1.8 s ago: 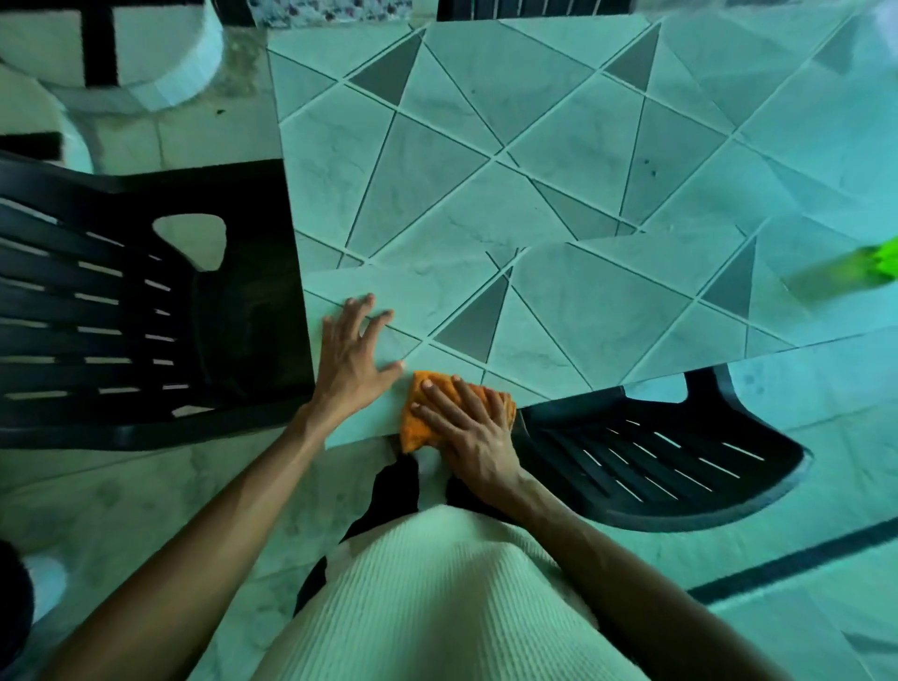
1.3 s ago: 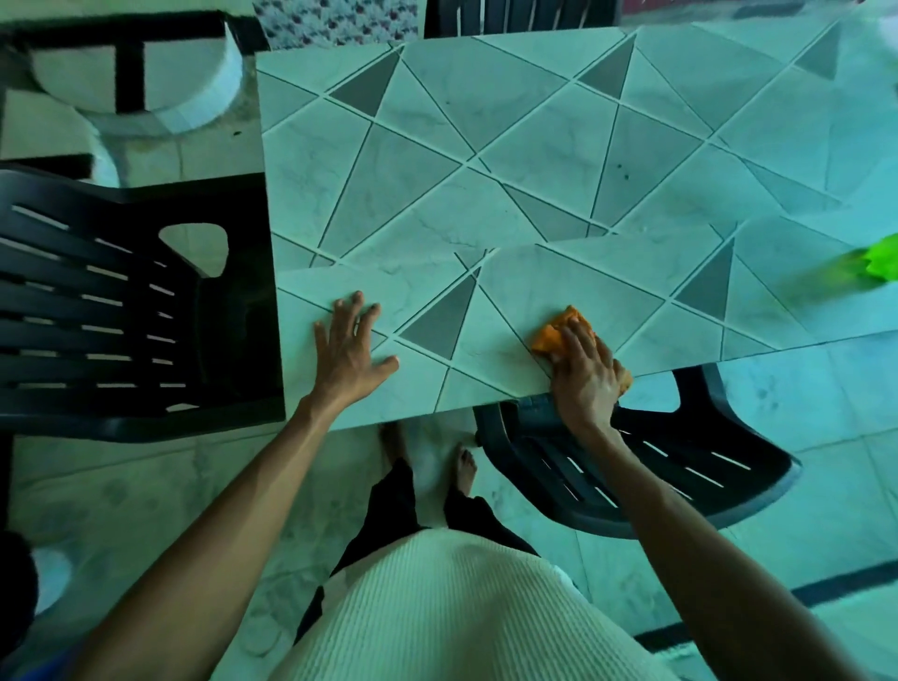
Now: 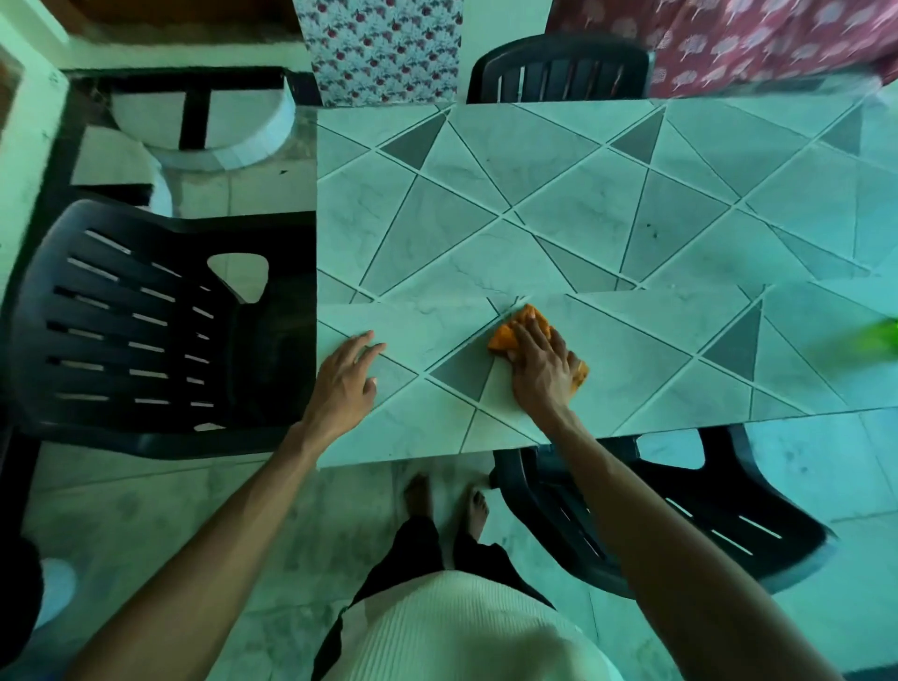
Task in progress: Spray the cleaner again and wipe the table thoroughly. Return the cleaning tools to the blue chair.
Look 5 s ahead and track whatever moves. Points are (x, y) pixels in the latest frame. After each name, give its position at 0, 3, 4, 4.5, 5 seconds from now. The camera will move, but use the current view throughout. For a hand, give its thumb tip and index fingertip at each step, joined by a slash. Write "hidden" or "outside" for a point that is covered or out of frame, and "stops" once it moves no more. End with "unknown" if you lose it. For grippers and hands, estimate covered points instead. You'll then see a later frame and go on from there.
orange cloth: (535, 347) outside outside (785, 640) outside
green spray bottle with pink nozzle: (888, 338) (888, 338) (820, 419) (607, 633) outside
left hand: (371, 381)/(377, 346) outside outside unknown
right hand: (510, 351)/(514, 322) outside outside unknown

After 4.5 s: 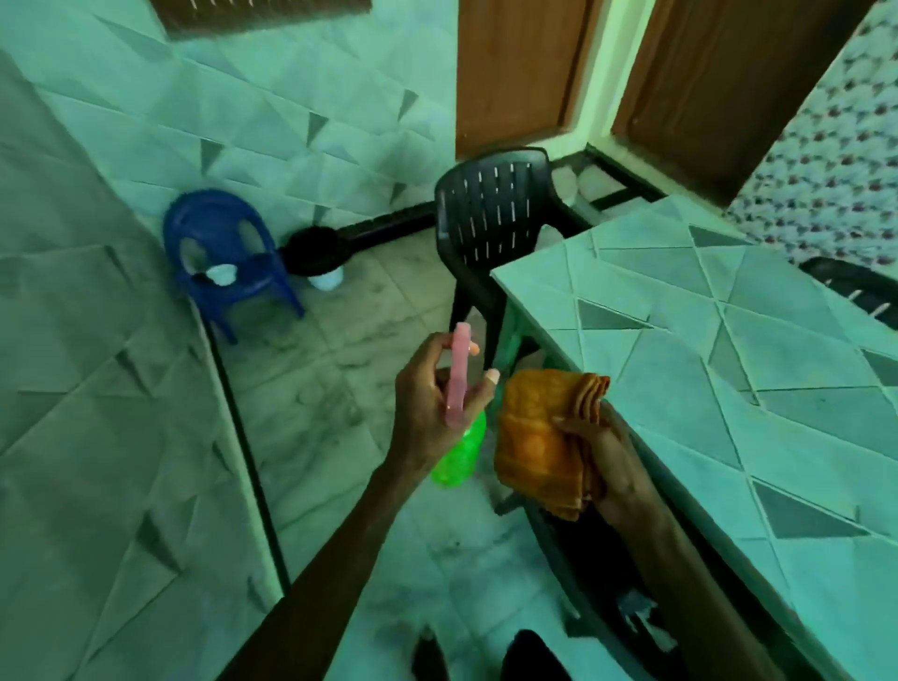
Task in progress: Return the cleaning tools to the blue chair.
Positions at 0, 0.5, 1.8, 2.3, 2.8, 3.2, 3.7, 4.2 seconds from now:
orange cloth: (592, 415) (341, 258) (222, 175) (236, 236) (241, 251) (237, 250) (240, 254) (245, 260)
green spray bottle with pink nozzle: (518, 419) (268, 274) (168, 157) (186, 208) (189, 220) (186, 219) (194, 227) (203, 232)

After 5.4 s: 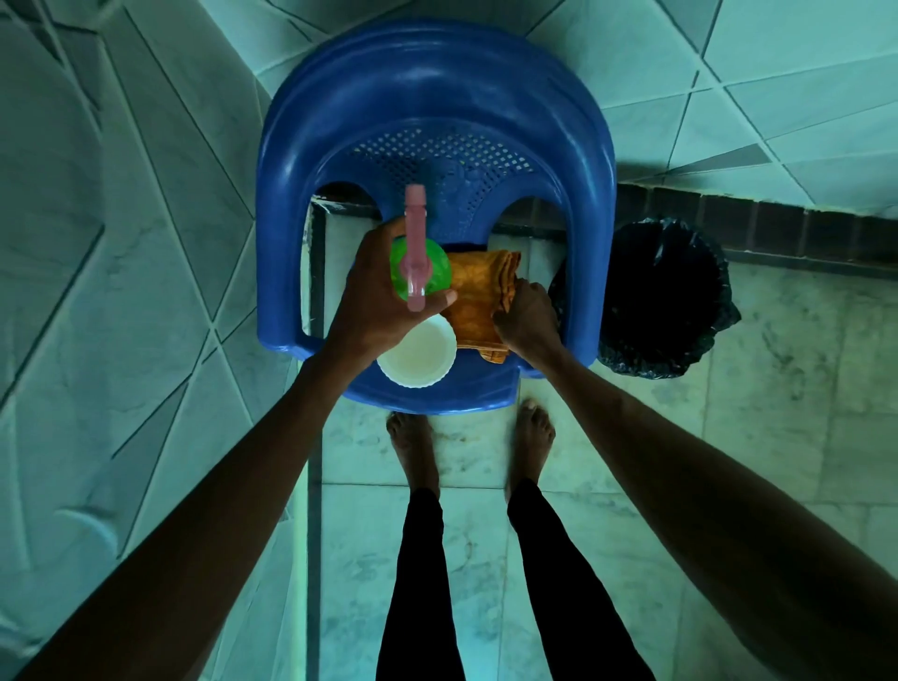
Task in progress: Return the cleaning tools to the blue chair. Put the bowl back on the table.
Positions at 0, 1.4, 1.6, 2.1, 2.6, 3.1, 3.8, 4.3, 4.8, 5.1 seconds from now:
small white bowl: (417, 351) outside hidden hidden hidden hidden hidden hidden outside outside
left hand: (454, 294)/(414, 225) outside unknown
right hand: (503, 308)/(507, 294) outside unknown

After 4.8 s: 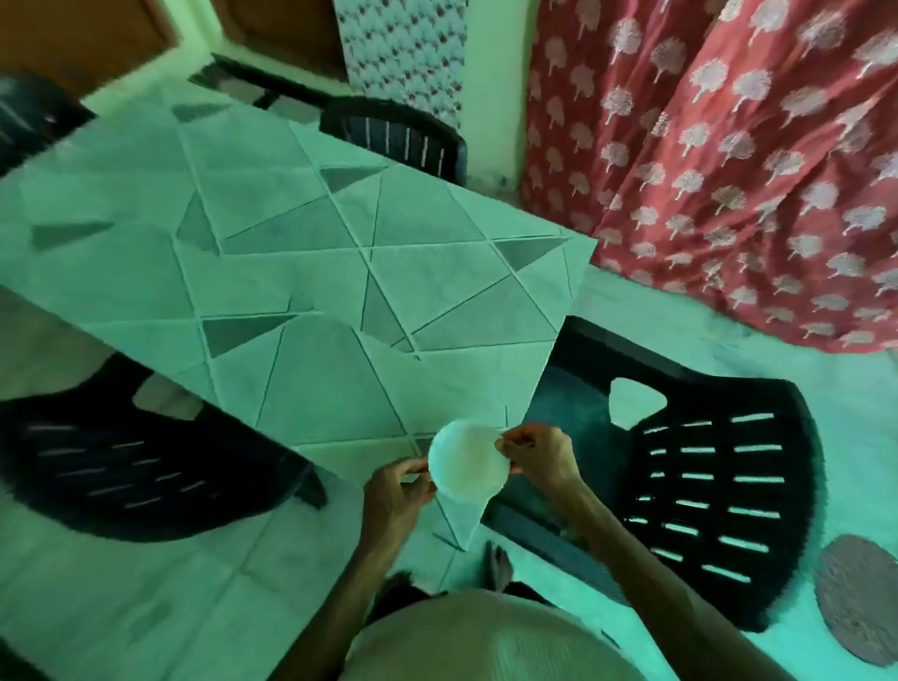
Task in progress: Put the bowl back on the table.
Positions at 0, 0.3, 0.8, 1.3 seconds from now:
small white bowl: (469, 461) (470, 476) (464, 456) (484, 408)
left hand: (433, 476)/(433, 463) (449, 509)/(440, 495) (446, 517)/(423, 497) (436, 522)/(416, 504)
right hand: (504, 448)/(504, 449) (494, 451)/(497, 450) (488, 439)/(489, 438) (517, 406)/(520, 404)

